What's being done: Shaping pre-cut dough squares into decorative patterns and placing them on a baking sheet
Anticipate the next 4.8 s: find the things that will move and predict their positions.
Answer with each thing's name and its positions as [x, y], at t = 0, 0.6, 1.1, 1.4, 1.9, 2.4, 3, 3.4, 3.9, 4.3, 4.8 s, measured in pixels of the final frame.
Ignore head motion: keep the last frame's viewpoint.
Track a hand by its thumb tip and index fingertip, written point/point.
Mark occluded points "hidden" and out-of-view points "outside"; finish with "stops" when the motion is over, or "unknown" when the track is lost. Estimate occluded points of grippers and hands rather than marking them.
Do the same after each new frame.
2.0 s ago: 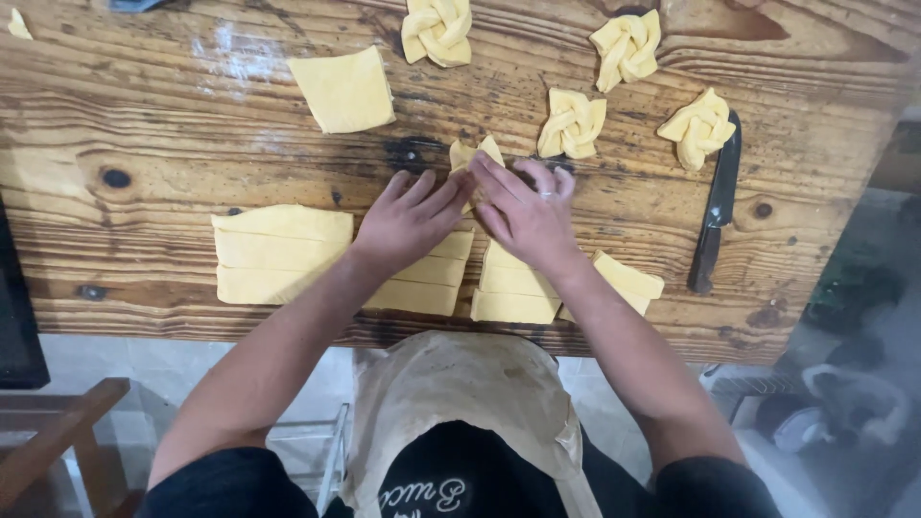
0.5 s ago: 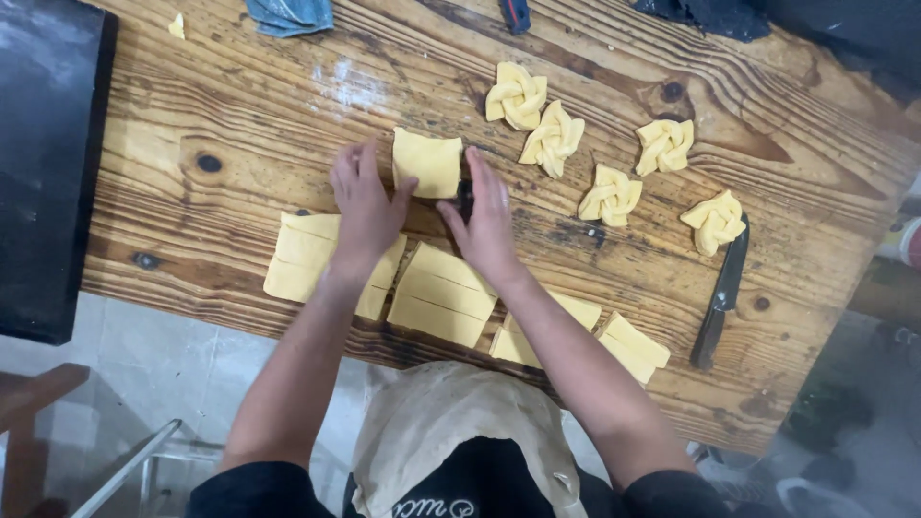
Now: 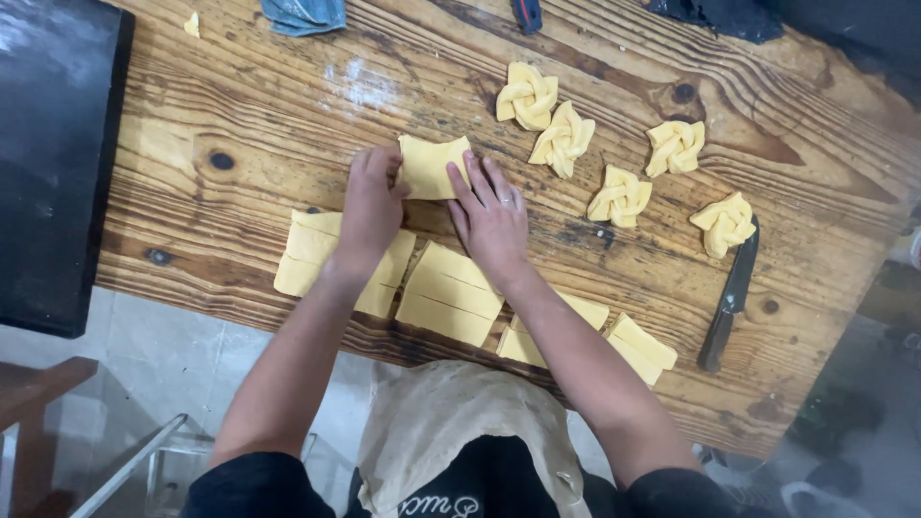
black-handled knife: [731, 298] [731, 298] [666, 277] [625, 264] [552, 241] [475, 194] [452, 203] [496, 238] [461, 179] [441, 184] [481, 208]
dough square folded into a pinwheel: [435, 167] [442, 168] [429, 173] [412, 171] [415, 178] [405, 175] [402, 172] [406, 187] [397, 148] [393, 150] [395, 171]
left hand: [412, 190]/[402, 160] [447, 179]/[435, 137] [438, 154]/[429, 126] [460, 191]/[434, 134] [415, 175]/[401, 144] [402, 174]/[404, 144] [410, 179]/[404, 145] [415, 188]/[408, 162] [399, 151]/[395, 111] [382, 150]/[388, 102] [389, 177]/[382, 151]
right hand: [447, 203]/[444, 168] [639, 251]/[655, 234] unknown

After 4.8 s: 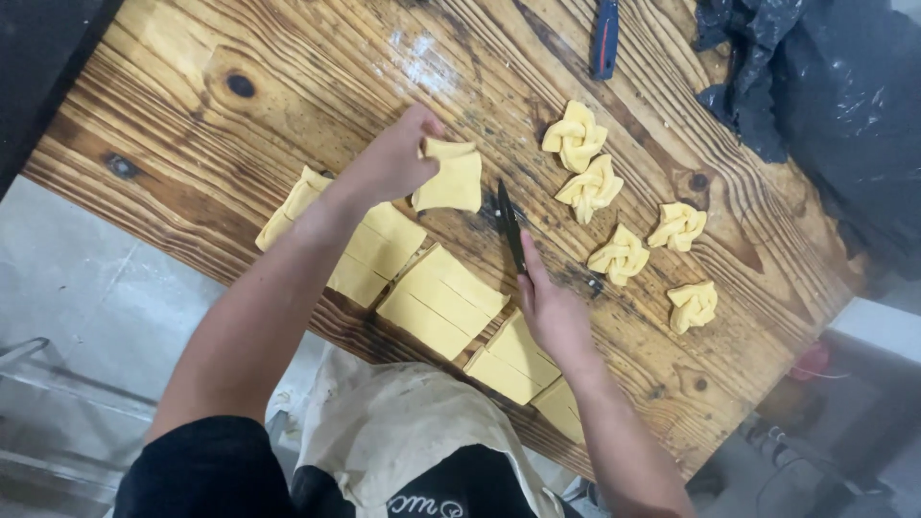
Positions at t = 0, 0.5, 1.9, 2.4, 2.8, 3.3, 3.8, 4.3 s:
black-handled knife: [515, 237] [478, 211] [492, 225] [562, 274] [615, 312] [677, 356] stops
dough square folded into a pinwheel: [449, 176] [448, 167] [447, 166] [453, 189] [460, 249] [427, 313] [346, 125] [330, 94]
left hand: [438, 179]/[438, 150] [446, 176]/[444, 135] [439, 167]/[440, 143] [455, 188]/[462, 160] [467, 248]/[465, 210] [410, 311]/[413, 292] [342, 106]/[333, 101] [309, 88]/[315, 75]
right hand: [517, 286]/[518, 236] [490, 262]/[481, 212] [519, 297]/[501, 247] unknown

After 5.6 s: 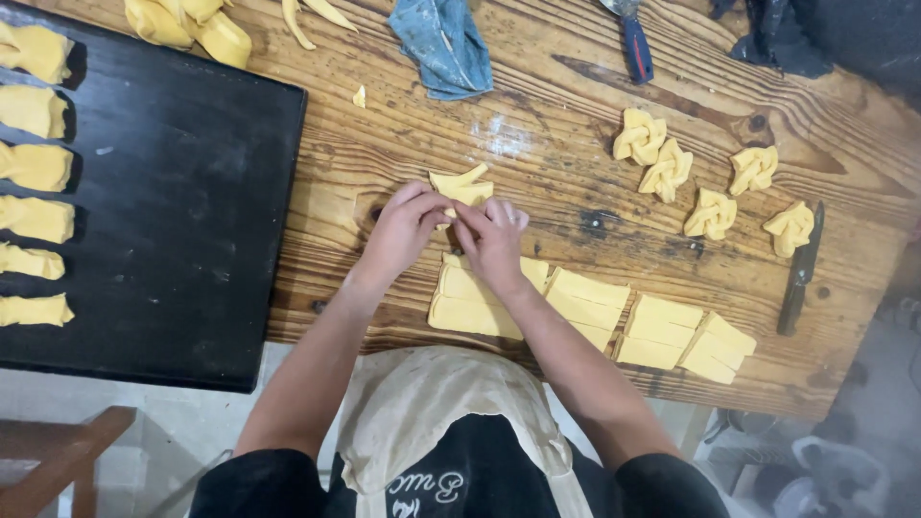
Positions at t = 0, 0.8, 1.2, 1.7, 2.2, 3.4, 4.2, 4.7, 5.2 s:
dough square folded into a pinwheel: [459, 193] [487, 196] [487, 202] [490, 201] [504, 192] [511, 188] [508, 185] stops
left hand: [448, 213]/[450, 206] [469, 197]/[469, 178] [461, 222]/[467, 209] [488, 197]/[495, 169] [489, 192]/[488, 174] [501, 205]/[495, 187] [495, 193]/[497, 184] [494, 191]/[506, 176] [486, 219]/[504, 196]
right hand: [456, 223]/[454, 212] [471, 230]/[478, 216] [479, 222]/[488, 214] [478, 236]/[496, 204] [498, 222]/[499, 208] [510, 215]/[511, 201] [504, 208]/[509, 198] [499, 202]/[498, 190] [512, 220]/[510, 196]

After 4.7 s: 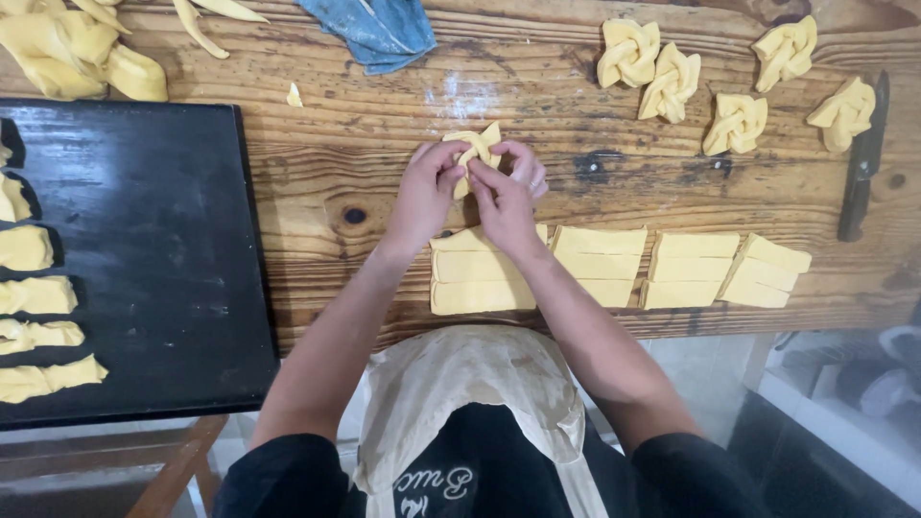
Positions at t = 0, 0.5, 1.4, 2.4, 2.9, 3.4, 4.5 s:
dough square folded into a pinwheel: [473, 154] [472, 150] [476, 165] [333, 336] [125, 277] [91, 163] [77, 159]
dough pinwheel: [629, 53] [629, 53] [629, 53] [620, 67] [448, 131] [173, 159] [176, 168]
left hand: [462, 168]/[469, 149] [459, 201]/[473, 172] [470, 163]/[464, 144] [327, 346]/[322, 318] [113, 277]/[108, 262] [76, 153]/[52, 142] [143, 195]/[124, 181]
right hand: [470, 178]/[467, 165] [488, 196]/[480, 169] [476, 191]/[499, 138] [626, 46]/[645, 29] [446, 149]/[456, 107] [172, 178]/[159, 136] [188, 143]/[192, 141]

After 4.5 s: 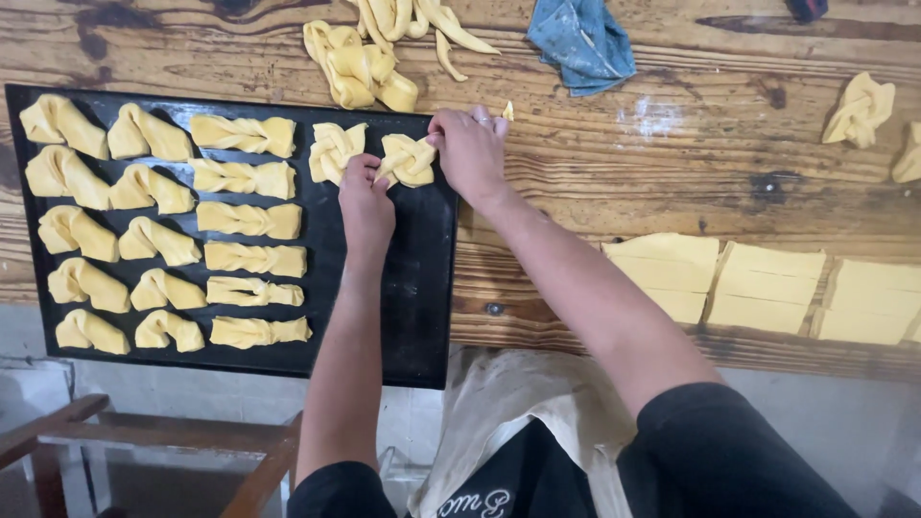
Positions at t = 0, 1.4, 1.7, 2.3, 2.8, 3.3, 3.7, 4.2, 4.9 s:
dough pinwheel: [859, 109] [859, 109] [854, 103] [662, 193] [505, 238] [356, 235] [329, 212] stops
left hand: [383, 179]/[377, 165] [391, 245]/[385, 224] [508, 260]/[504, 242] [674, 209]/[656, 166] [494, 265]/[485, 242] [334, 268]/[319, 236] [309, 269]/[306, 238] [296, 297]/[294, 278] [586, 276]/[589, 251]
right hand: [428, 138]/[431, 136] [791, 103]/[817, 74] [869, 110]/[895, 101] [686, 202]/[692, 176] [516, 251]/[516, 213] [348, 263]/[353, 219] [335, 257]/[317, 238] [651, 187]/[670, 164] outside

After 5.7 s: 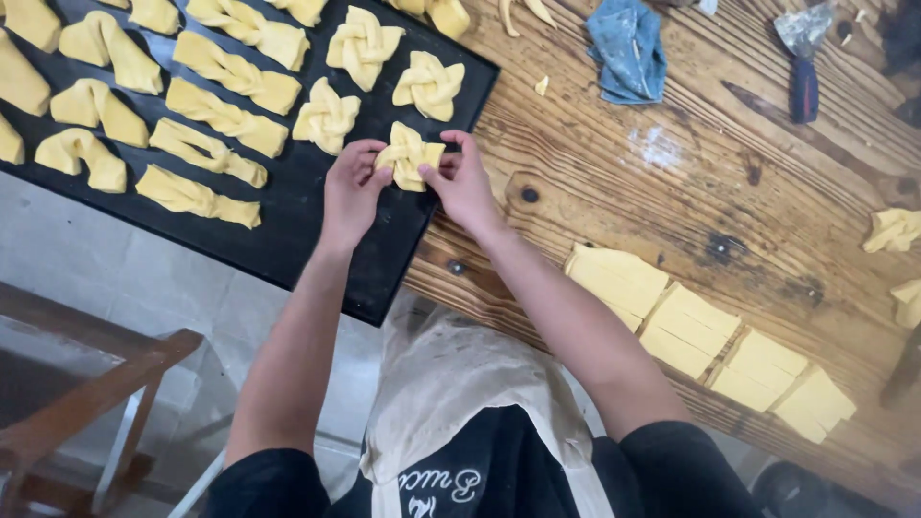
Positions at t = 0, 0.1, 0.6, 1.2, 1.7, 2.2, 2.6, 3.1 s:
dough pinwheel: [894, 230] [894, 230] [894, 230] [905, 234] [757, 250] [509, 263] [346, 244] [330, 186]
dough pinwheel: [908, 302] [908, 302] [908, 302] [908, 302] [908, 302] [919, 287] [845, 263] [388, 204]
left hand: [393, 168]/[385, 146] [379, 155]/[373, 133] [344, 204]/[344, 170] [575, 282]/[578, 257] [753, 234]/[756, 226] [513, 272]/[505, 251] [353, 247]/[332, 226] [329, 188]/[322, 160]
right hand: [420, 168]/[443, 136] [408, 161]/[430, 127] [564, 192]/[572, 159] [918, 229]/[918, 239] [898, 278]/[893, 275] [916, 280]/[906, 296] [850, 274]/[843, 266] [397, 202]/[419, 188]

